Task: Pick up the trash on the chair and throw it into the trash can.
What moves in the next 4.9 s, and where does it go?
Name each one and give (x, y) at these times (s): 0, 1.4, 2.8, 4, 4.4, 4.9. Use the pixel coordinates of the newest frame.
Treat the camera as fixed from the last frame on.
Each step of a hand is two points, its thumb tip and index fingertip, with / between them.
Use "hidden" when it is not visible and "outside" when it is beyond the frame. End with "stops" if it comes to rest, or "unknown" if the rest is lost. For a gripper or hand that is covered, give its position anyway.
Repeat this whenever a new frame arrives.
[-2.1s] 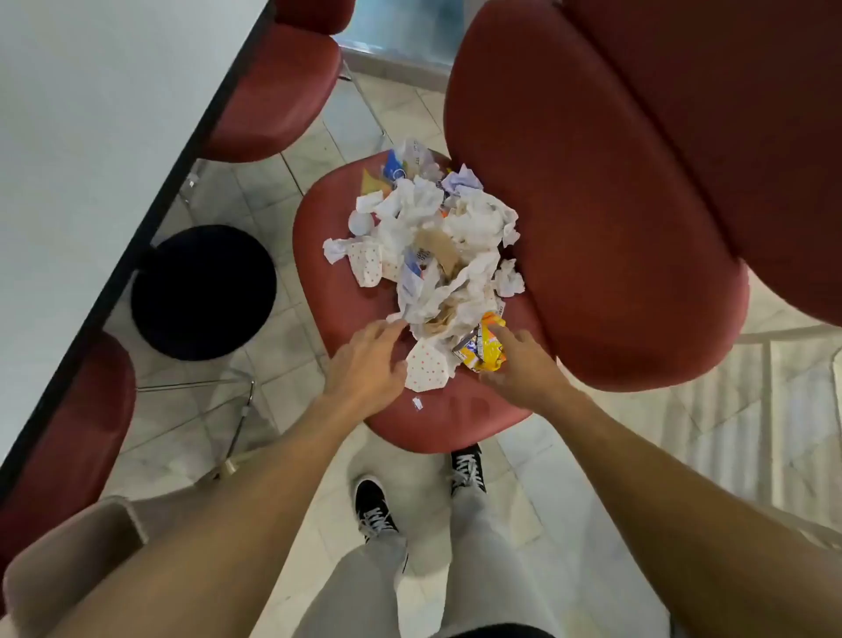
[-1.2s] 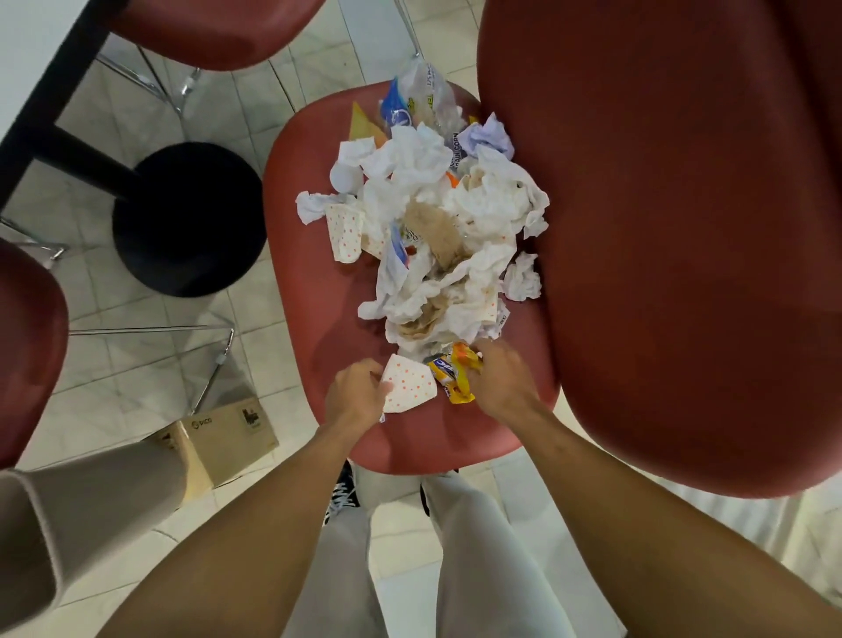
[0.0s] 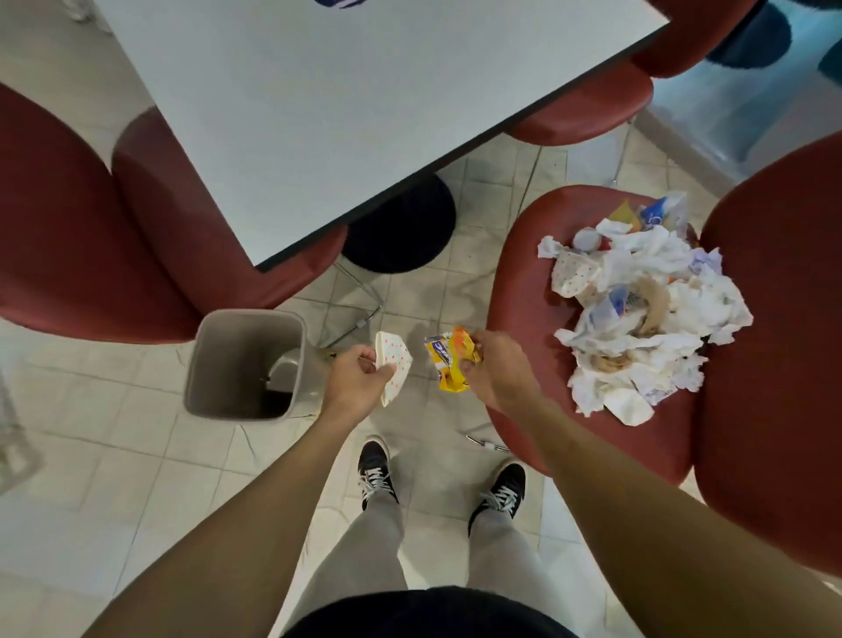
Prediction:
dotted paper wrapper: (392, 364) (269, 379) (269, 379) (269, 379) hidden hidden
yellow snack wrapper: (451, 358) hidden hidden (289, 354) stops
dotted paper wrapper: (571, 274) (571, 274) (579, 274) (416, 298) (279, 331) hidden
small blue plastic wrapper: (614, 303) (614, 303) (605, 313) (477, 299) (363, 327) (277, 372)
left hand: (392, 366)/(380, 363) (310, 344)/(302, 342) (602, 289)/(585, 263) (408, 302)/(407, 300) (267, 337)/(263, 339) (222, 362)/(207, 364)
right hand: (466, 363)/(465, 358) (378, 336)/(394, 302) (624, 304)/(626, 306) (487, 296)/(486, 306) (349, 322)/(344, 328) (251, 351)/(263, 341)

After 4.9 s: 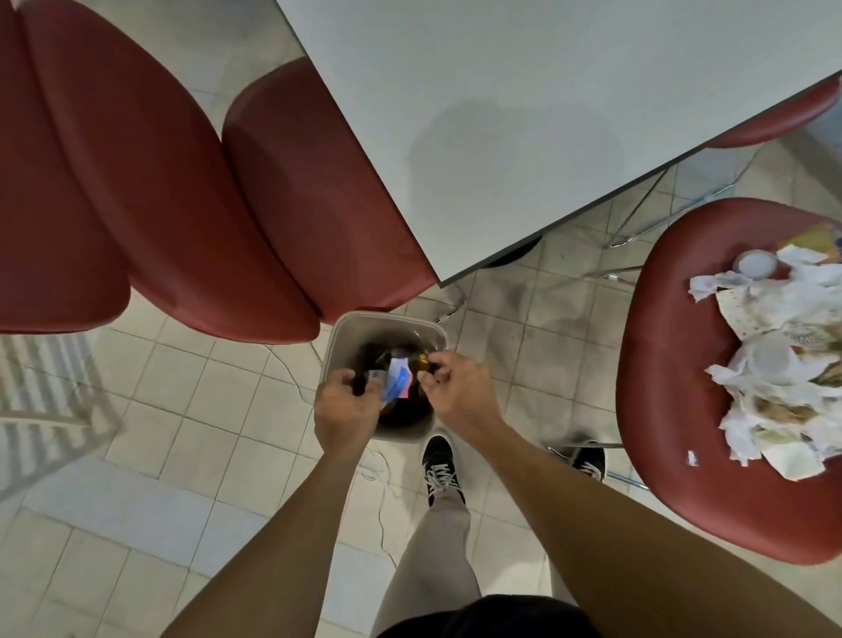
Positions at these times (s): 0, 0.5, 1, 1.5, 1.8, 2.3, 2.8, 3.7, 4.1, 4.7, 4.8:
small blue plastic wrapper: (397, 379) (394, 360) stops
crumpled brown napkin: (784, 412) (784, 412) (784, 412) (784, 412) (788, 413) (810, 407) (763, 372) (384, 382) (414, 396) stops
folded white paper piece: (793, 460) (793, 460) (793, 460) (783, 451) (772, 445) (753, 435) (733, 424) (451, 377) hidden hidden hidden
left hand: (376, 377)/(356, 376) (453, 360)/(441, 355) (656, 370)/(644, 344) (794, 417)/(799, 394) (798, 425)/(804, 407) (814, 415)/(804, 416) (761, 386)/(755, 382) (389, 395)/(385, 391) (395, 387)/(390, 380) (610, 379)/(609, 373) (654, 383)/(650, 373)
right hand: (420, 373)/(425, 360) (516, 368)/(510, 348) (704, 390)/(708, 367) (818, 457)/(821, 437) (811, 465)/(827, 446) (821, 479)/outside (787, 457)/(810, 430) (469, 389)/(484, 347) (449, 406)/(464, 355) (690, 419)/(721, 389) (726, 430)/(757, 404)

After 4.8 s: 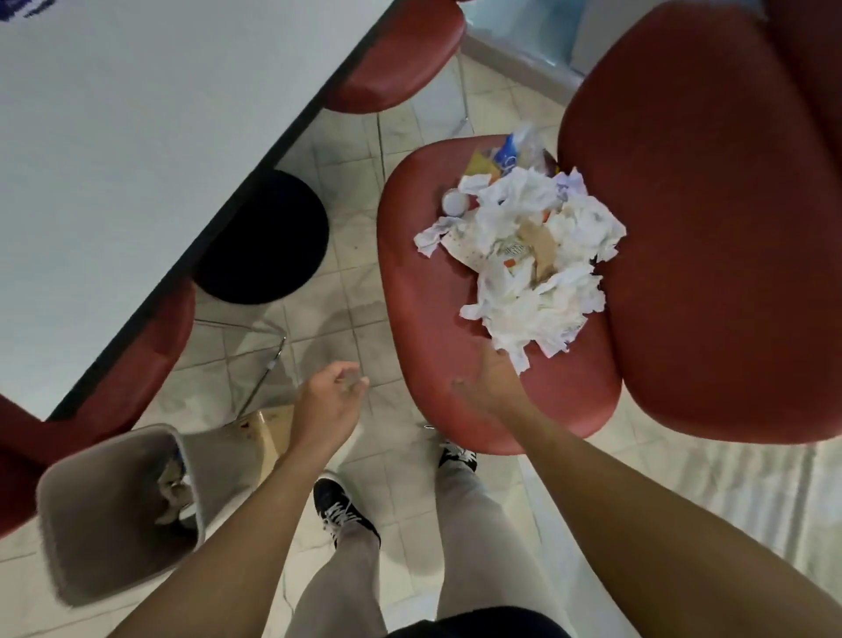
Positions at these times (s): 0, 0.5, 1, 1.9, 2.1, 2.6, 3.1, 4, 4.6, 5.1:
crumpled white tissue: (492, 295) (492, 295) (490, 302) (471, 333) (457, 323) (336, 367) (132, 468) (158, 488) stops
crumpled white tissue: (512, 347) (512, 347) (506, 353) (515, 348) (514, 342) (386, 372) (144, 471) (122, 501) hidden hidden
left hand: (364, 379)/(362, 369) (482, 318)/(483, 306) (481, 316)/(488, 304) (471, 338)/(476, 324) (458, 344)/(463, 338) (311, 382)/(313, 386) (48, 519)/(38, 515) (99, 503)/(82, 492) (324, 391)/(318, 374) (504, 355)/(499, 338)
right hand: (450, 382)/(474, 340) (518, 377)/(515, 352) (519, 366)/(500, 346) (546, 354)/(536, 332) (542, 351)/(525, 331) (409, 364)/(387, 354) (156, 446)/(140, 445) (127, 486)/(125, 464) (403, 383)/(401, 360) (558, 354)/(564, 334)

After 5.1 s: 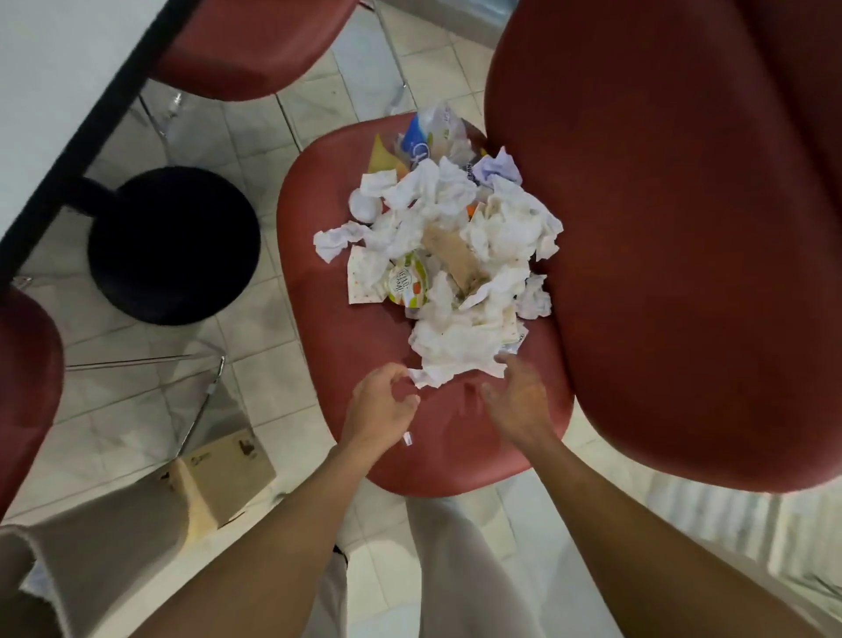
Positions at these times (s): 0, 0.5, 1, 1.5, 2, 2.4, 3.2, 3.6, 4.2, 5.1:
torn white tissue: (435, 370) (439, 365) (430, 389) (281, 456) outside outside outside hidden hidden hidden
dotted paper wrapper: hidden hidden (506, 337) (346, 424) (56, 566) outside outside hidden hidden hidden
small white tissue: hidden hidden hidden hidden (417, 379) (417, 379) (417, 379) (417, 379) (431, 390) (402, 368)
crumpled printed receipt: hidden hidden hidden (518, 349) (518, 349) (518, 349) (518, 349) (518, 349) (514, 343) (490, 352)
left hand: (418, 396)/(413, 375) (442, 378)/(428, 355) (412, 404)/(414, 370) (257, 489)/(263, 473) outside outside (68, 606)/(56, 585) (272, 460)/(265, 444) (442, 372)/(438, 333) (377, 374)/(386, 369)
right hand: (484, 387)/(492, 360) (503, 337)/(503, 326) (526, 356)/(522, 340) (369, 458)/(365, 432) (87, 584)/(88, 554) outside (157, 545)/(163, 507) (351, 443)/(352, 410) (500, 356)/(522, 325) (490, 367)/(497, 337)

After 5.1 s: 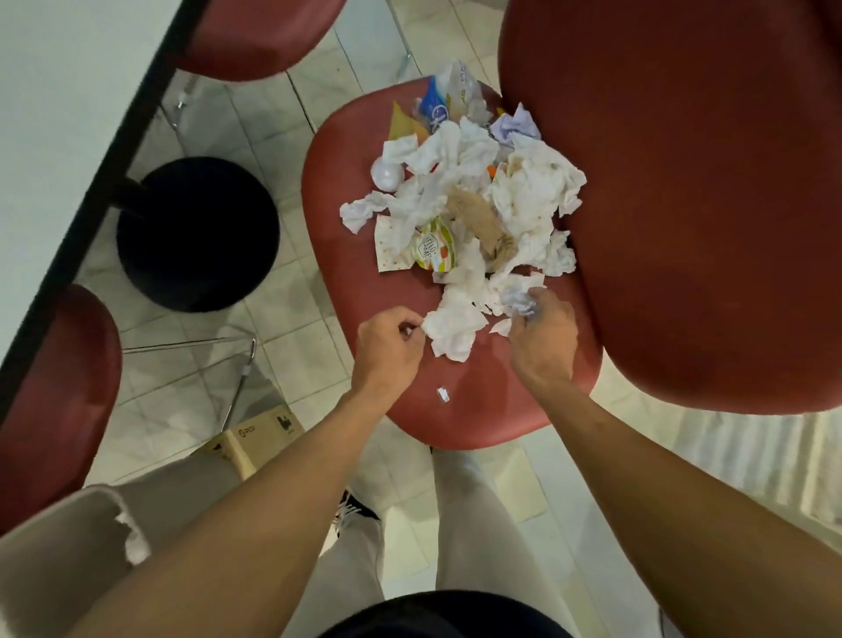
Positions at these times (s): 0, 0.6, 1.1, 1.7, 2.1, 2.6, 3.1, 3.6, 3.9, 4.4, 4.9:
small white tissue: (437, 326) (221, 426) (27, 597) hidden hidden hidden hidden hidden hidden hidden hidden
crumpled printed receipt: (521, 304) (271, 406) (80, 560) hidden hidden hidden hidden hidden hidden hidden hidden
crumpled white tissue: hidden (450, 343) (450, 343) (450, 343) (450, 343) (450, 343) (456, 335) (456, 345) (445, 348) (390, 372) (223, 485)
small white tissue: (501, 328) (501, 328) (501, 328) (501, 328) (501, 328) (501, 328) (517, 327) (512, 335) (504, 338) (449, 370) (290, 438)
left hand: (417, 328)/(425, 324) (171, 477)/(176, 471) outside outside (104, 545)/(99, 522) (356, 388)/(350, 365) (469, 345)/(443, 317) (448, 352)/(451, 356) (439, 364)/(445, 368) (390, 387)/(388, 399) (219, 509)/(211, 528)
right hand: (524, 317)/(529, 288) (271, 432)/(268, 395) (68, 589)/(60, 547) (78, 598)/(61, 557) (207, 499)/(197, 455) (447, 371)/(445, 336) (530, 339)/(529, 300) (535, 350)/(522, 345) (513, 345)/(511, 316) (459, 378)/(460, 351) (278, 456)/(283, 433)

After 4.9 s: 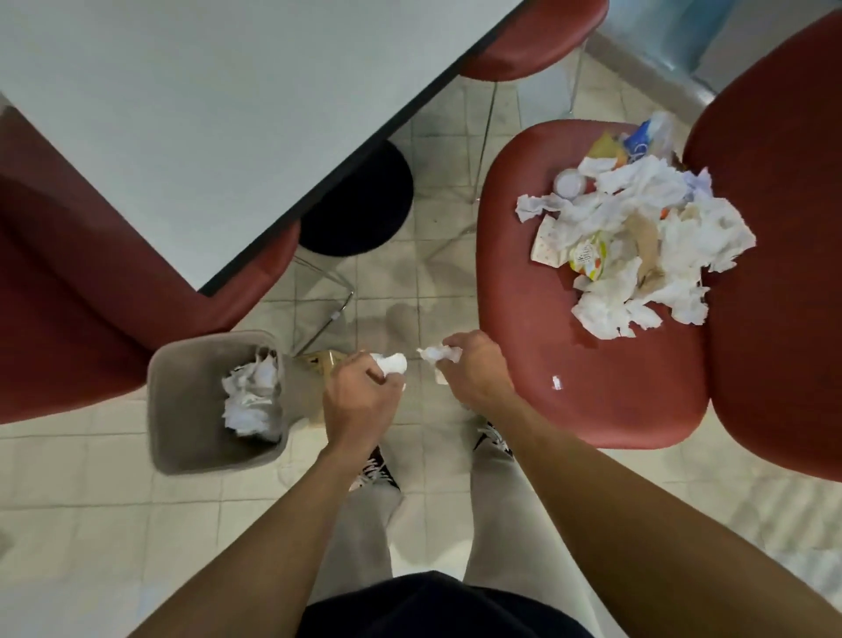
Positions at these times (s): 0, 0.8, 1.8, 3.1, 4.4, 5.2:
dotted paper wrapper: (549, 242) (549, 242) (549, 242) (549, 242) (551, 261) (457, 288)
crumpled white tissue: (599, 316) (599, 316) (599, 316) (600, 302) (598, 304) (534, 323)
left hand: (393, 377)/(385, 388) (200, 422)/(186, 403) (507, 299)/(502, 269) (536, 263)/(563, 239) (543, 282)/(551, 277) (448, 318)/(448, 308)
right hand: (441, 359)/(444, 346) (241, 397)/(236, 362) (570, 316)/(571, 290) (585, 313)/(572, 311) (608, 315)/(590, 303) (530, 348)/(512, 332)

